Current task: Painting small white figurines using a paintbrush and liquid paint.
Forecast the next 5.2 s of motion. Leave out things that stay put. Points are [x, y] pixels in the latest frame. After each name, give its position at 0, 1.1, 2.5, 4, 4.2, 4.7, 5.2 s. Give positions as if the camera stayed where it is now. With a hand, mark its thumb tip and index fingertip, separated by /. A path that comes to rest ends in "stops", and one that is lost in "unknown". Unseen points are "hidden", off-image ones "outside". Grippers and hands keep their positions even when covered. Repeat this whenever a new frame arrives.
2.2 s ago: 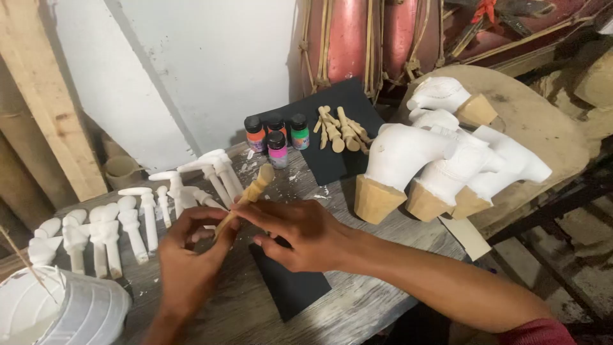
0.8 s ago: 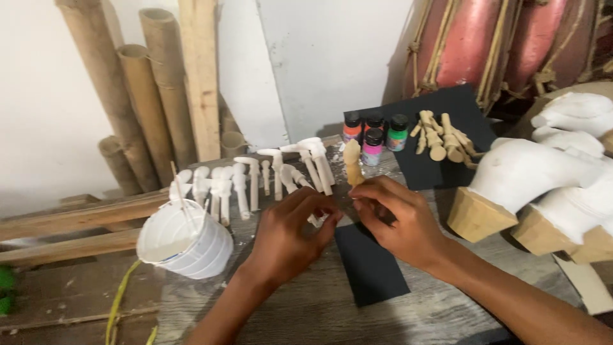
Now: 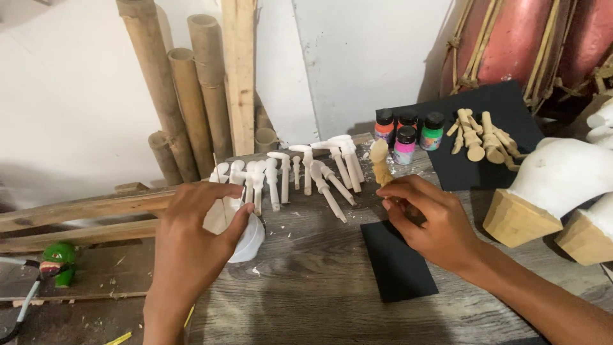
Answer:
carved wooden puppet forearm: [383, 172] [393, 173] [389, 171] [387, 171] [384, 169] [394, 167] [395, 167]
thin bare wooden stick: [216, 171] [216, 171] [216, 186] [142, 178] [147, 180] [171, 181] [202, 187]
thin white-coated stick: hidden [185, 191] [227, 182] stops
left hand: [249, 206]/[241, 193] [171, 180]/[160, 177] [218, 182]/[220, 176] [119, 162]/[116, 153] [123, 170]/[118, 164] [139, 167]/[135, 161] [183, 178]/[176, 172]
right hand: [386, 204]/[379, 195] [396, 205]/[387, 191] [393, 203]/[386, 193] [391, 204]/[382, 193] [390, 203]/[381, 191] [397, 197]/[391, 188] [396, 199]/[390, 188]

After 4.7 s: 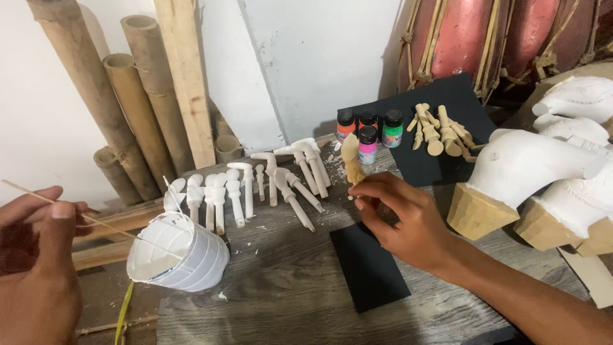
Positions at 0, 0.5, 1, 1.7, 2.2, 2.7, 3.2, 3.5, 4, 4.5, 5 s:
carved wooden puppet forearm: [354, 171] [355, 170] [356, 171] [362, 165] [366, 164] [365, 165] stops
thin bare wooden stick: [88, 218] [131, 219] [149, 227] [163, 213] [175, 201] [169, 204] [164, 207] [160, 208] [157, 218] [141, 229] [130, 233]
thin white-coated stick: [176, 204] [176, 204] [176, 204] [176, 204] [180, 203] [176, 210] [172, 212] [169, 213] [167, 223] [150, 229] [140, 233]
left hand: [60, 198]/[56, 191] [120, 204]/[110, 198] [141, 216]/[131, 208] [164, 212]/[158, 208] [185, 210]/[175, 203] [181, 213]/[169, 203] [173, 211]/[161, 205] [168, 210]/[159, 208] [165, 220]/[156, 220] [145, 224]/[133, 229] [128, 227]/[120, 239]

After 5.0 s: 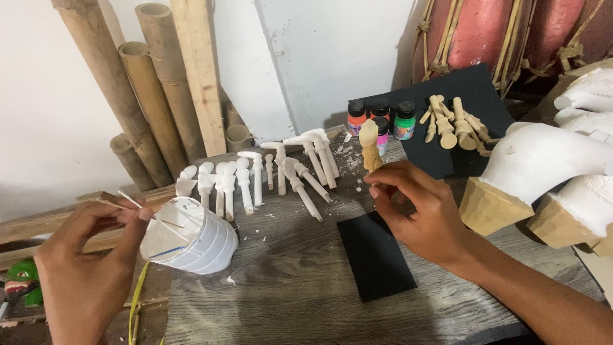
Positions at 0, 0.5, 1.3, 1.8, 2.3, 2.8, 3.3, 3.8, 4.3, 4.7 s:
thin bare wooden stick: [143, 215] [149, 204] [151, 206] [145, 220] [158, 214] [146, 219] [152, 222] [159, 218] [148, 217] [161, 183]
thin white-coated stick: [152, 215] [159, 202] [161, 206] [155, 224] [167, 217] [154, 221] [161, 223] [168, 217] [159, 210] [182, 183]
blue-handled paintbrush: [169, 252] [169, 252] [169, 252] [169, 252] [169, 252] [169, 252] [169, 252] [169, 252] [169, 252] [170, 221]
left hand: [142, 209]/[134, 220] [156, 201]/[151, 211] [157, 206]/[153, 209] [148, 219]/[142, 229] [159, 212]/[154, 224] [145, 217]/[141, 226] [156, 222]/[151, 227] [162, 217]/[155, 227] [154, 230]/[146, 215] [143, 221]/[140, 205]

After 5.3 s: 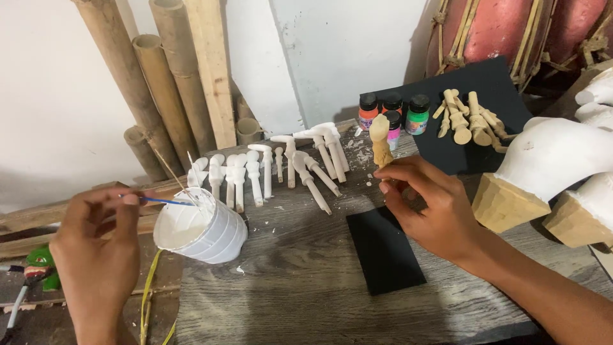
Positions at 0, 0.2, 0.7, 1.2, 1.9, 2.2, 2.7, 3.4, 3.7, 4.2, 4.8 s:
carved wooden puppet forearm: [382, 151] [383, 151] [381, 152] [380, 151] [379, 153] [379, 152] [374, 158] [369, 165] [366, 167] [366, 174] [362, 181]
blue-handled paintbrush: [165, 201] [156, 206] [161, 212] [154, 210] [148, 212] [139, 205] [133, 208] [119, 210] [115, 209] [164, 179] [278, 182]
left hand: [128, 198]/[128, 197] [117, 190]/[116, 187] [143, 198]/[130, 177] [134, 200]/[113, 196] [134, 211]/[103, 196] [120, 204]/[101, 201] [117, 208]/[94, 199] [102, 211]/[73, 210] [97, 211]/[67, 212] [136, 178]/[112, 174] [258, 190]/[239, 187]
right hand: [385, 184]/[378, 177] [385, 187]/[378, 177] [385, 184]/[378, 177] [383, 187]/[376, 177] [383, 185]/[377, 179] [382, 185]/[375, 176] [380, 189]/[387, 177] [376, 192]/[383, 168] [375, 192]/[381, 171] [376, 194]/[379, 172] [378, 196]/[377, 181]

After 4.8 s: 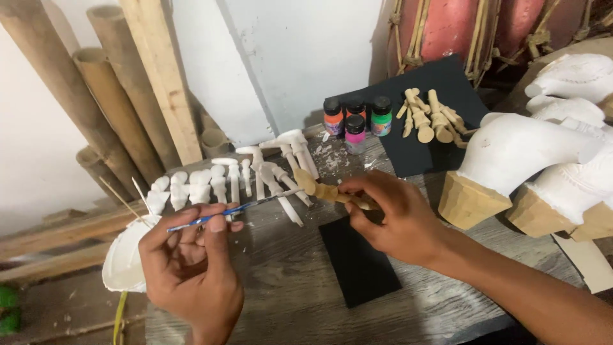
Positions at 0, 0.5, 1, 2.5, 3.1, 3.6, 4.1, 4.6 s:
carved wooden puppet forearm: [329, 194] [325, 202] [326, 202] [325, 204] [324, 203] [324, 202] [319, 203] [318, 216]
blue-handled paintbrush: [233, 211] [229, 211] [232, 212] [231, 218] [227, 222] [220, 219] [231, 218] [223, 218]
left hand: [214, 220]/[193, 219] [209, 218]/[188, 215] [209, 221]/[186, 219] [205, 230]/[186, 231] [204, 233]/[181, 235] [197, 230]/[174, 231] [208, 224]/[186, 224] [196, 222]/[173, 219]
right hand: [347, 208]/[344, 192] [344, 211]/[336, 195] [344, 210]/[336, 195] [346, 210]/[336, 195] [344, 208]/[338, 196] [345, 208]/[338, 196] [345, 204]/[338, 199] [342, 211]/[333, 206]

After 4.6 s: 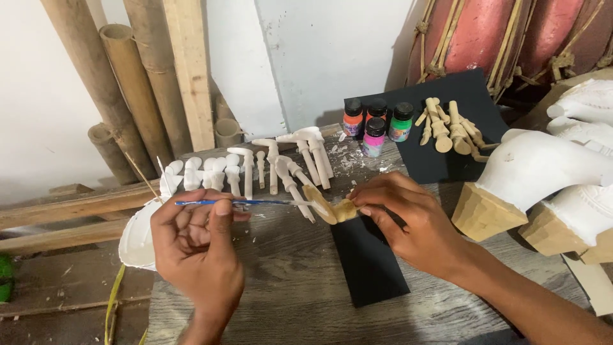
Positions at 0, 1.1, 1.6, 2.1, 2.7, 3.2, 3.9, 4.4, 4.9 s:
left hand: [220, 203]/[197, 198] [215, 207]/[194, 205] [213, 207]/[191, 205] [217, 208]/[197, 208] [220, 205]/[199, 204] [212, 203]/[191, 203] [208, 207]/[184, 211] stops

